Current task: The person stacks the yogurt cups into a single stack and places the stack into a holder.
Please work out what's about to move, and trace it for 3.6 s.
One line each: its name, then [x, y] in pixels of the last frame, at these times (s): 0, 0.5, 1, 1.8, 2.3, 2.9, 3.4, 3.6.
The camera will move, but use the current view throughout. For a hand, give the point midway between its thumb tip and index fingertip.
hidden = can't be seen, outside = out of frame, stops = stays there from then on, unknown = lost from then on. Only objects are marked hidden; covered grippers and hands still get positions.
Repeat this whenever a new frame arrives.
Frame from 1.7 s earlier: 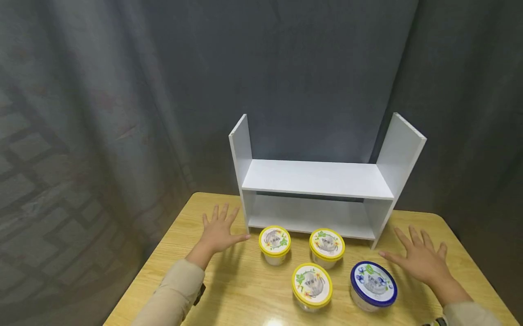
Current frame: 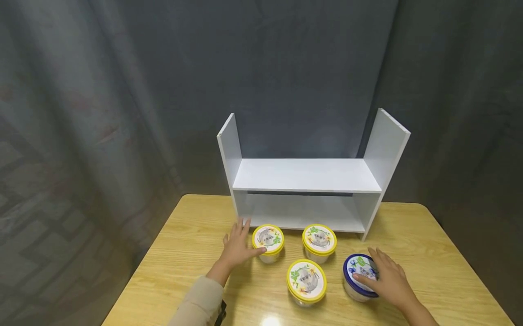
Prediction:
yogurt cup with blue lid: [361, 277] [360, 278] [361, 277] [363, 279] [360, 276] [359, 256] [341, 245] [333, 243]
left hand: [259, 236] [262, 240] [266, 242] stops
right hand: [367, 265] [366, 274] [369, 277] [374, 280] [372, 276] [370, 257] [352, 246] [345, 244]

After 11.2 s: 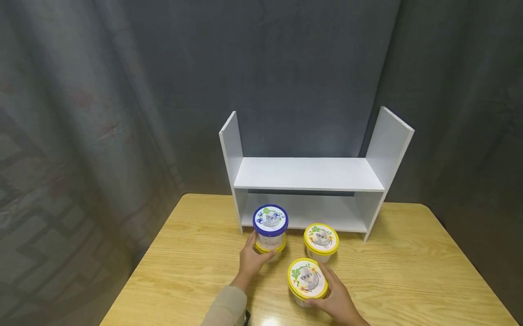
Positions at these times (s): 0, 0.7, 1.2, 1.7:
yogurt cup with yellow lid: [307, 281] [308, 265] [308, 249] [304, 233]
right hand: [316, 284] [317, 268] [317, 250] [314, 236]

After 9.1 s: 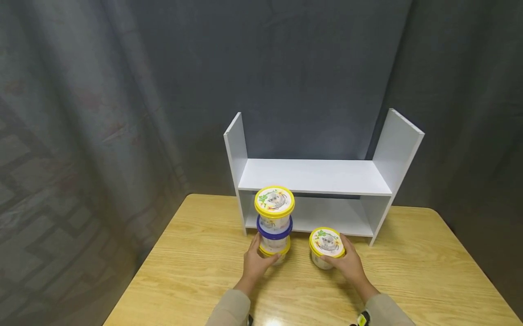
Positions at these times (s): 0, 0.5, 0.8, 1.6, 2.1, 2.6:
yogurt cup with yellow lid: [326, 246] [326, 240] [328, 233] [327, 218] [322, 207] [318, 193]
right hand: [336, 247] [338, 240] [340, 233] [341, 216] [337, 203] [332, 188]

